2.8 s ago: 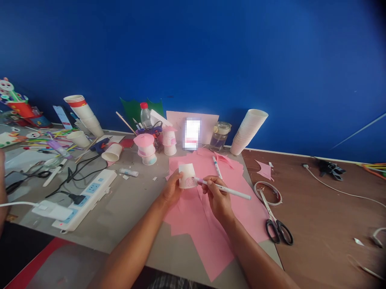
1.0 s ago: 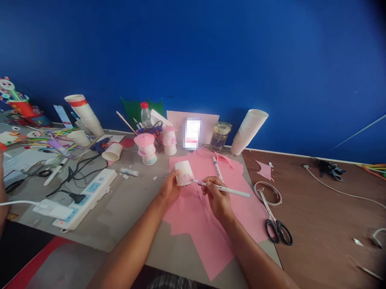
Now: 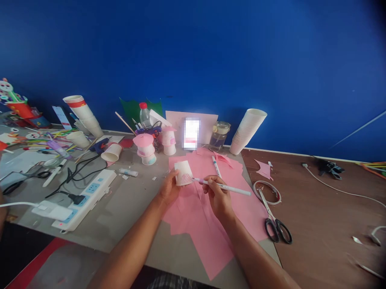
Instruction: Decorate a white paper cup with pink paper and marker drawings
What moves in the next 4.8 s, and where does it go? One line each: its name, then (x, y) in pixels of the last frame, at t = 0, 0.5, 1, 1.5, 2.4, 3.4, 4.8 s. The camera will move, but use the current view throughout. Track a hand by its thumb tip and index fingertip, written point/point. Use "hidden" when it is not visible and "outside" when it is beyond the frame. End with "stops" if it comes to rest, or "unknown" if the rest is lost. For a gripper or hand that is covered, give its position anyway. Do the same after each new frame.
white marker with pink tip: (221, 186) (221, 187) (223, 186) (222, 187) (230, 187) (203, 199) (215, 201)
right hand: (208, 179)/(205, 182) (206, 181)/(204, 184) (209, 179)/(207, 183) (208, 180)/(205, 183) (220, 173)/(213, 168) (198, 189)/(193, 180) (205, 187)/(197, 180)

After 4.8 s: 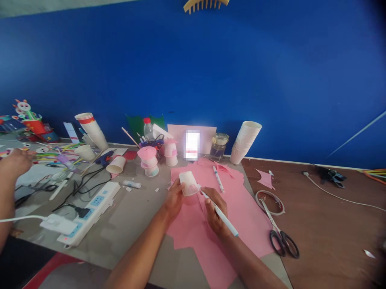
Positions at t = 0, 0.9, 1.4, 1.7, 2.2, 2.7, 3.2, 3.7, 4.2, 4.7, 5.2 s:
right hand: (207, 197)/(199, 191) (205, 196)/(203, 195) (205, 196)/(202, 195) (205, 197)/(203, 198) (203, 197)/(201, 198) (205, 196)/(202, 196) (201, 199)/(199, 200) (204, 196)/(202, 196) stops

